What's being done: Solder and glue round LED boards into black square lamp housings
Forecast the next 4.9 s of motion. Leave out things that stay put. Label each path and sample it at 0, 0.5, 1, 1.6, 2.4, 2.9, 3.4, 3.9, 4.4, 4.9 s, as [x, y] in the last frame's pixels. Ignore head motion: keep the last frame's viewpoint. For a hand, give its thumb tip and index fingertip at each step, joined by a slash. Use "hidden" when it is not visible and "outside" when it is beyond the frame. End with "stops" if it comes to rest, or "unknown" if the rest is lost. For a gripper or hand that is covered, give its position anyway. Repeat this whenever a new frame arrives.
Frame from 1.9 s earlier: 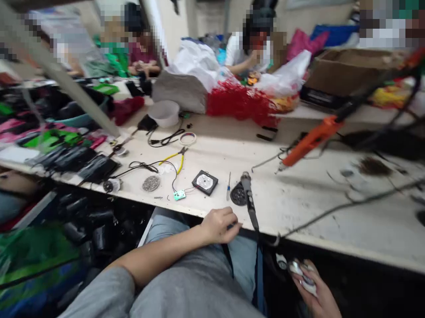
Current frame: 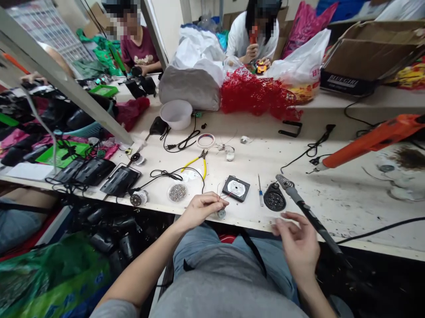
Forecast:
grey and black soldering iron: [309, 215] [317, 219] [289, 217] [258, 216] [258, 214] [287, 237] [276, 229] [275, 232] [271, 233] [287, 244]
left hand: [226, 204]/[228, 206] [232, 200]/[229, 199] [229, 200]/[230, 202] [236, 202]/[234, 204] [229, 197]/[231, 201] stops
right hand: [274, 217]/[281, 215] [284, 191]/[288, 180] unknown

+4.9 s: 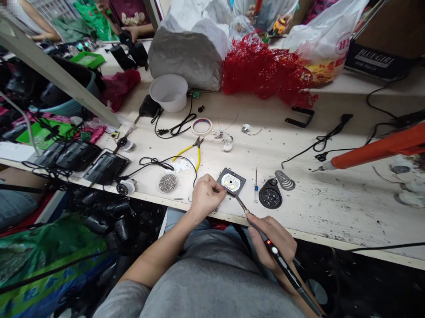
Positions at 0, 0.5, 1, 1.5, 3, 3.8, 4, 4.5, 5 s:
grey and black soldering iron: [276, 253] [279, 251] [277, 250] [277, 248] [265, 239] [260, 238] [260, 238] [274, 252] [355, 258]
right hand: [253, 226]/[248, 214] [256, 225]/[251, 213] [255, 225]/[249, 213] [256, 223]/[249, 211] [245, 217]/[240, 206] [243, 216]/[237, 206] [242, 216]/[236, 206] [253, 226]/[247, 213] [321, 223]/[318, 210]

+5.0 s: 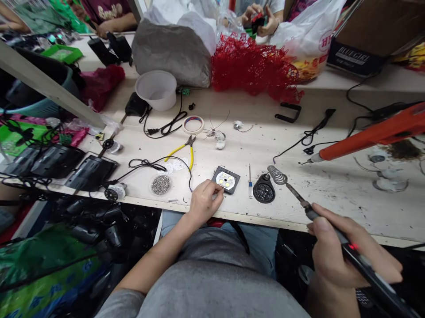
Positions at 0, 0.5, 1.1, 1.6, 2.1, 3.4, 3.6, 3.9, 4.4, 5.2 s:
small round motor with wires: hidden hidden [212, 204] [231, 203] [239, 199] hidden hidden hidden hidden hidden
grey and black soldering iron: [345, 246] [303, 213] [302, 213] [302, 213] [302, 213] [302, 213] [302, 213] [302, 213] [302, 213] [313, 215]
black soldering iron stand with coil: [264, 189] [264, 189] [264, 189] [264, 189] [264, 189] [264, 189] [264, 189] [264, 189] [263, 188] [273, 187]
left hand: [220, 188]/[221, 191] [232, 187]/[227, 172] [234, 189]/[239, 175] [216, 175]/[218, 170] [222, 181]/[226, 174] [222, 187]/[223, 171] [222, 188]/[222, 171] [227, 189]/[224, 172] [155, 184]/[156, 180] [161, 182]/[161, 183]
right hand: [313, 215]/[310, 202] [266, 193]/[287, 187] [205, 202]/[211, 202] [234, 203]/[229, 196] [243, 197]/[238, 192] [225, 185]/[217, 190] [225, 187]/[216, 191] [231, 188]/[215, 185] [250, 191]/[270, 179] [264, 191]/[276, 179]

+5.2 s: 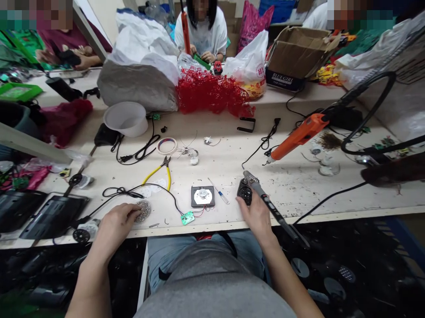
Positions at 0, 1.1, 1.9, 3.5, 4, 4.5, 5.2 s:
grey and black soldering iron: [274, 210] [305, 182] stops
orange electric screwdriver: [297, 136] [305, 136] [226, 248] [226, 176] [217, 200] [231, 193] [205, 179]
black soldering iron stand with coil: [244, 192] [274, 184] stops
left hand: [140, 209]/[141, 210] [134, 207]/[136, 207] [196, 222]/[197, 228] [204, 199]/[207, 191] [198, 207]/[202, 193] [196, 204]/[200, 192] [204, 201]/[203, 189]
right hand: [239, 197]/[247, 184] [277, 146]/[305, 135] [228, 234]/[227, 214] [199, 180]/[206, 174] [203, 199]/[206, 185] [194, 193]/[200, 180] [183, 184]/[190, 176]

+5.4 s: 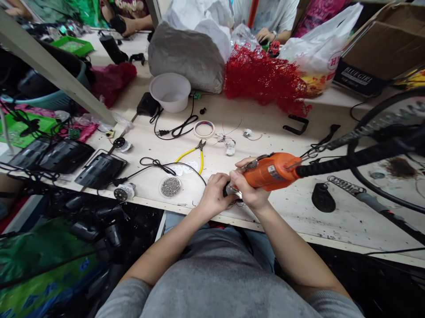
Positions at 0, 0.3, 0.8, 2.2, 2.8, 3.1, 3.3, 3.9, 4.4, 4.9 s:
orange electric screwdriver: [267, 173] [265, 172] [332, 179] [271, 170] [275, 168] [270, 170] [266, 170] [269, 164] [274, 164] [275, 165]
right hand: [230, 172]/[239, 165] [229, 172]/[239, 164] [270, 172]/[279, 166] [291, 179]/[249, 163] [299, 179]/[251, 161] [294, 180]/[250, 163] [292, 178]/[248, 163] [294, 174]/[246, 160] [301, 175]/[248, 159] [305, 172]/[247, 160]

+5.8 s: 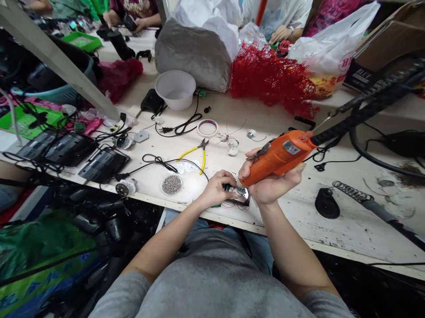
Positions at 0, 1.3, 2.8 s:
right hand: [314, 162]/[251, 157] [311, 156]/[252, 153] [301, 155]/[249, 155]

